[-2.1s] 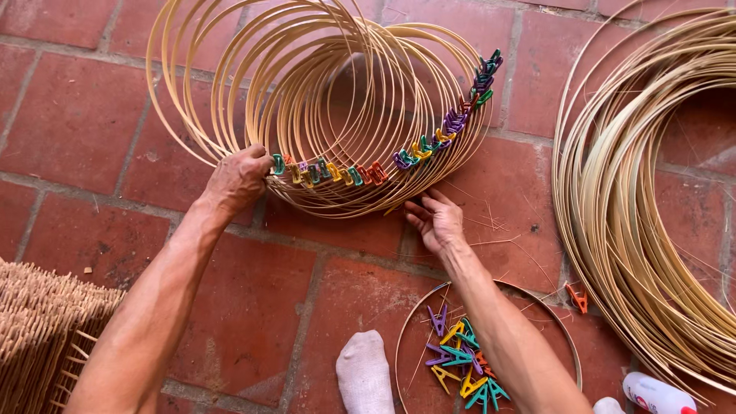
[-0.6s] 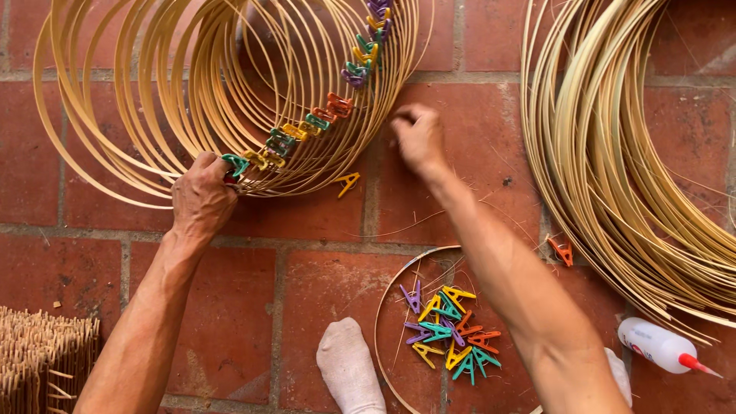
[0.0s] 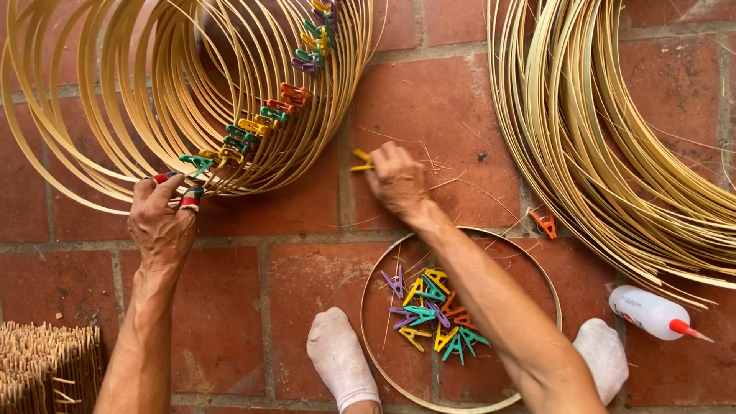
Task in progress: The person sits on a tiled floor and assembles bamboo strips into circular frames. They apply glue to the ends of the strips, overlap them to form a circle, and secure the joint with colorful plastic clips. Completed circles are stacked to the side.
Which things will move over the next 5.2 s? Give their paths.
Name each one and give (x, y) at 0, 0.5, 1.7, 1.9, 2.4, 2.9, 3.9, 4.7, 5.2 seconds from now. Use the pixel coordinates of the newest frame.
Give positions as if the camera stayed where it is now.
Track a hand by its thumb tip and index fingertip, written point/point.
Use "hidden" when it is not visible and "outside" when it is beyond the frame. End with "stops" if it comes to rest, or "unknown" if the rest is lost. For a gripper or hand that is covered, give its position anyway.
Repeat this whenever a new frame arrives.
yellow plastic clip: (363, 161) (470, 103) stops
bamboo strip: hidden hidden hidden hidden hidden (540, 323) outside outside outside
bamboo template ring: (460, 320) (460, 320) (460, 320) (460, 320) (460, 320) (460, 320) (460, 320) (452, 322) (454, 348)
left hand: (186, 187)/(179, 175) (360, 282)/(352, 258) (415, 279)/(420, 261) (437, 287)/(447, 270) (483, 296)/(502, 286) (472, 250)/(481, 246) (338, 247)/(333, 226) (359, 245)/(362, 228) (413, 267)/(421, 255)
right hand: (367, 164)/(373, 157) (555, 134)/(562, 131) (684, 231)/(702, 232) (706, 221)/(700, 227) (609, 216)/(622, 221) (604, 361)/(609, 357) (563, 297)/(574, 294) (534, 298)/(531, 280) (515, 300)/(500, 284)

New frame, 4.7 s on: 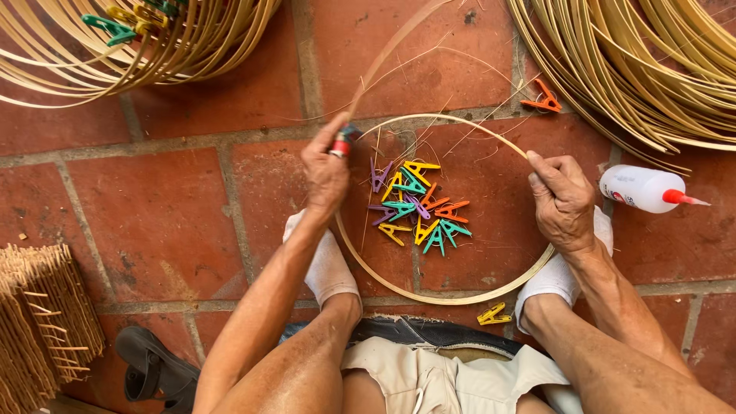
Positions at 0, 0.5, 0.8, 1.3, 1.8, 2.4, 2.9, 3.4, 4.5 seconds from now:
bamboo strip: (420, 298) (426, 318) (430, 324) (432, 329) (441, 321) (488, 344) (640, 99) (451, 17) (467, 58)
glue bottle with red nozzle: (644, 189) (644, 189) (644, 189) (644, 189) (644, 189) (644, 189) (644, 189) (644, 189) (722, 249)
bamboo template ring: (443, 208) (445, 232) (445, 250) (439, 251) (444, 216) stops
left hand: (338, 128)/(339, 108) (399, 147)/(409, 135) (476, 182)/(480, 166) (478, 191)/(485, 179) (416, 108)/(435, 95) (479, 344)/(553, 320) (479, 309)/(507, 296) (455, 201)/(463, 185) (505, 276)/(525, 193)
right hand: (532, 174)/(531, 153) (512, 174)/(497, 156) (520, 194)/(511, 178) (508, 195)/(502, 188) (571, 161)/(563, 156) (572, 339)/(563, 319) (533, 305)/(524, 302) outside (669, 298)/outside

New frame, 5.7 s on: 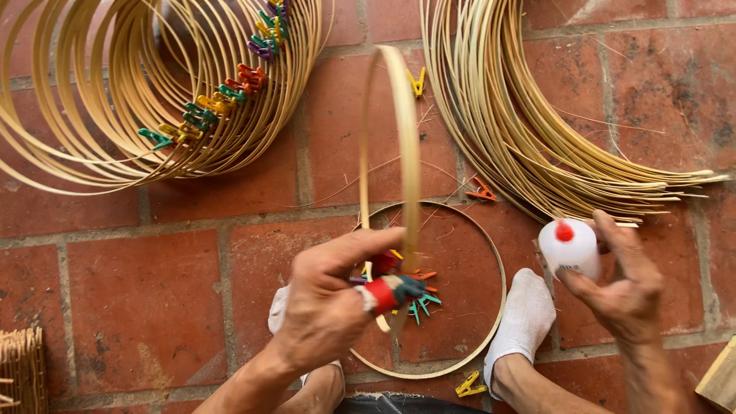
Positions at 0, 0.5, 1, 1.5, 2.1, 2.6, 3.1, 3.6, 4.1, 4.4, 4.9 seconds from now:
yellow plastic clip: (417, 82) (417, 82) (409, 69) (388, 196) (406, 199) (366, 267) (383, 273) (409, 281) (405, 286) (404, 267) (140, 143)
bamboo strip: (391, 178) (339, 149) (334, 146) (345, 154) (349, 159) (358, 169) (354, 178) (388, 186) (386, 183) (384, 169) (101, 23)
glue bottle with red nozzle: (569, 248) (574, 267) stops
orange plastic clip: (482, 190) (482, 190) (482, 190) (482, 190) (482, 190) (482, 190) (476, 192) (512, 190) (364, 251) (372, 236) (76, 161)
left hand: (410, 287)/(411, 235) (361, 268)/(355, 227) (353, 266)/(354, 235) (356, 261)/(361, 233) (365, 270)/(372, 238) (375, 288)/(383, 251) (351, 294)/(359, 263) (393, 300)/(387, 221) (387, 294)/(385, 215) (379, 271)/(374, 214) (120, 202)/(128, 172)
right hand: (560, 270)/(598, 222) (536, 292)/(547, 288) (417, 76)/(413, 67) (426, 180)/(429, 175) (426, 221)/(418, 195) (414, 284)/(392, 251) (481, 189)/(473, 175) (506, 189)/(501, 144) (365, 274)/(328, 224) (403, 243)/(375, 173) (535, 226)/(532, 213)

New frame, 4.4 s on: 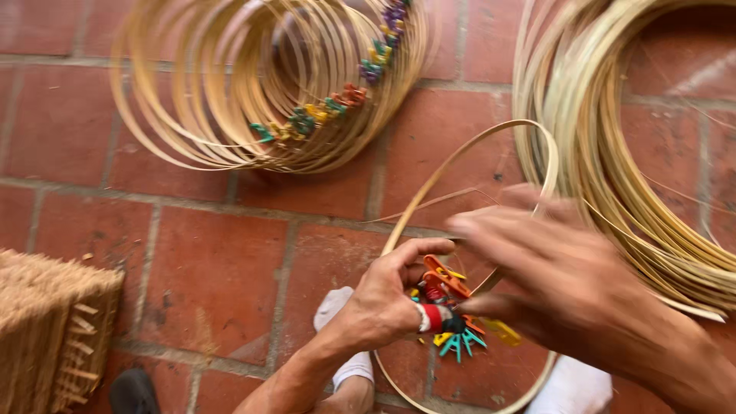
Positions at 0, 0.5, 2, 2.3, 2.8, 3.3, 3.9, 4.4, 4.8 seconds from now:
yellow plastic clip: (500, 330) (302, 169) hidden hidden hidden hidden hidden hidden hidden
bamboo strip: (471, 219) (284, 60) (260, 101) stops
bamboo strip: hidden hidden hidden (518, 195) (524, 191) (440, 344) (395, 372) (377, 393) (381, 391)
orange plastic clip: (443, 278) (225, 163) (240, 142) stops
left hand: (450, 318)/(451, 259) (252, 205)/(264, 181) (233, 200)/(236, 191) (325, 265)/(331, 252) (406, 288)/(419, 277) (385, 188)/(379, 168) (375, 216)/(373, 197) (353, 252)/(348, 235) (346, 262)/(341, 243)
right hand: (488, 300)/(480, 229) (606, 304)/(603, 289) (606, 283)/(601, 283) (617, 298)/(614, 297) (643, 306)/(635, 303) (670, 374)/(688, 343) (596, 353)/(603, 321) (536, 330)/(547, 304) (547, 320)/(554, 302)

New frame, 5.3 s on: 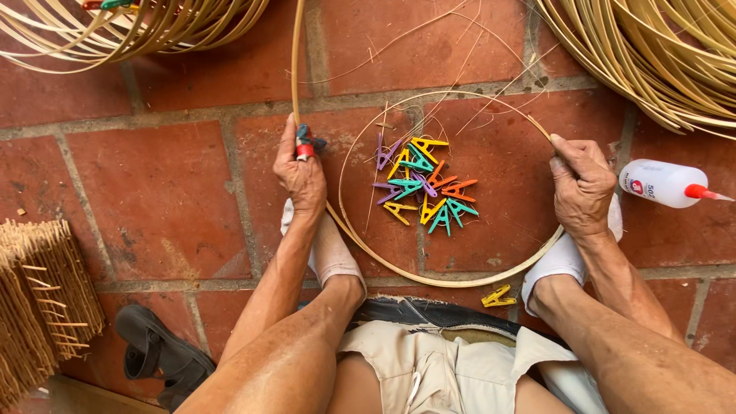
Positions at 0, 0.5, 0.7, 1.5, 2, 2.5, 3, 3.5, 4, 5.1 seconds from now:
bamboo strip: (374, 255) (402, 282) (425, 297) (435, 301) (430, 301) (449, 323) (546, 302) outside outside outside
glue bottle with red nozzle: (664, 184) (664, 184) (664, 184) (664, 184) (664, 184) (664, 184) (664, 184) hidden hidden outside
bamboo template ring: (451, 187) (447, 195) (449, 209) (454, 222) (449, 221) (463, 200) stops
left hand: (306, 138)/(292, 113) (342, 149)/(342, 128) (350, 152)/(355, 135) (483, 146)/(491, 142) (469, 131)/(478, 129) (427, 95)/(446, 89) (538, 311)/(599, 286) (629, 343)/(720, 298) (573, 198)/(570, 184) (555, 165)/(565, 83)
right hand: (552, 159)/(553, 139) (524, 152)/(519, 134) (516, 151)/(506, 130) (519, 165)/(516, 149) (519, 151)/(513, 147) (594, 175)/(583, 163) (635, 311)/(620, 295) (676, 315)/(700, 296) (644, 161)/(666, 112) (731, 194)/outside

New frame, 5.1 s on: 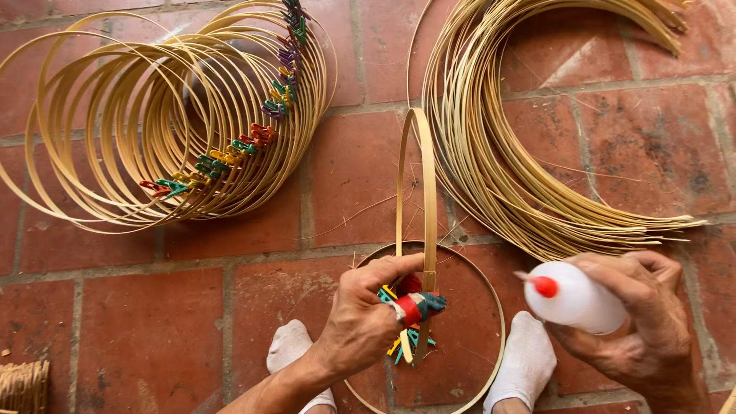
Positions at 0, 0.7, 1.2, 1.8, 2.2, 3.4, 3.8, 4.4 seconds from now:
bamboo strip: (416, 224) (435, 236) (435, 240) (423, 223) (429, 225) (432, 250) (433, 248) (431, 238)
glue bottle with red nozzle: (575, 297) (569, 316) (560, 314) (571, 311) (564, 308) stops
orange plastic clip: hidden hidden hidden hidden hidden (468, 341) (458, 344) (449, 340)
left hand: (435, 306)/(436, 261) (463, 332)/(462, 281) (460, 337)/(462, 289) (422, 332)/(428, 286) (425, 338)/(431, 293) (431, 358)/(437, 319) (431, 360)/(438, 322) (413, 350)/(425, 308)
right hand: (551, 322)/(588, 267) (563, 353)/(550, 284) (557, 349)/(548, 283) (561, 319)/(594, 312) (454, 337)/(454, 324) (483, 364)/(469, 328) (470, 368)/(458, 327) (440, 356)/(425, 338)

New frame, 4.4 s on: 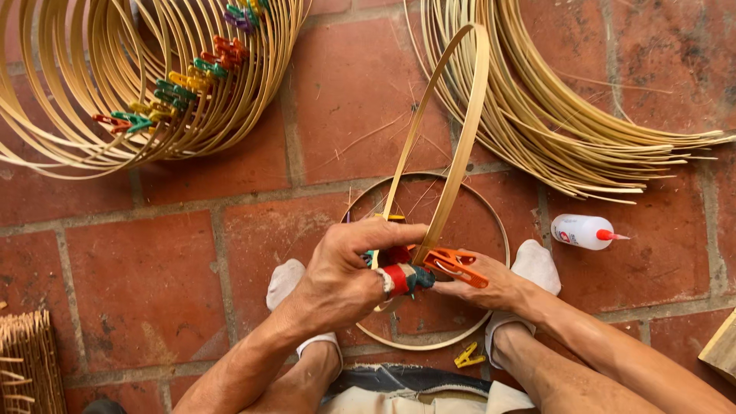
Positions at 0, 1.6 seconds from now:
bamboo strip: (435, 155) (281, 30)
orange plastic clip: (455, 266) (312, 198)
left hand: (416, 277)/(429, 234) (245, 220)/(251, 182)

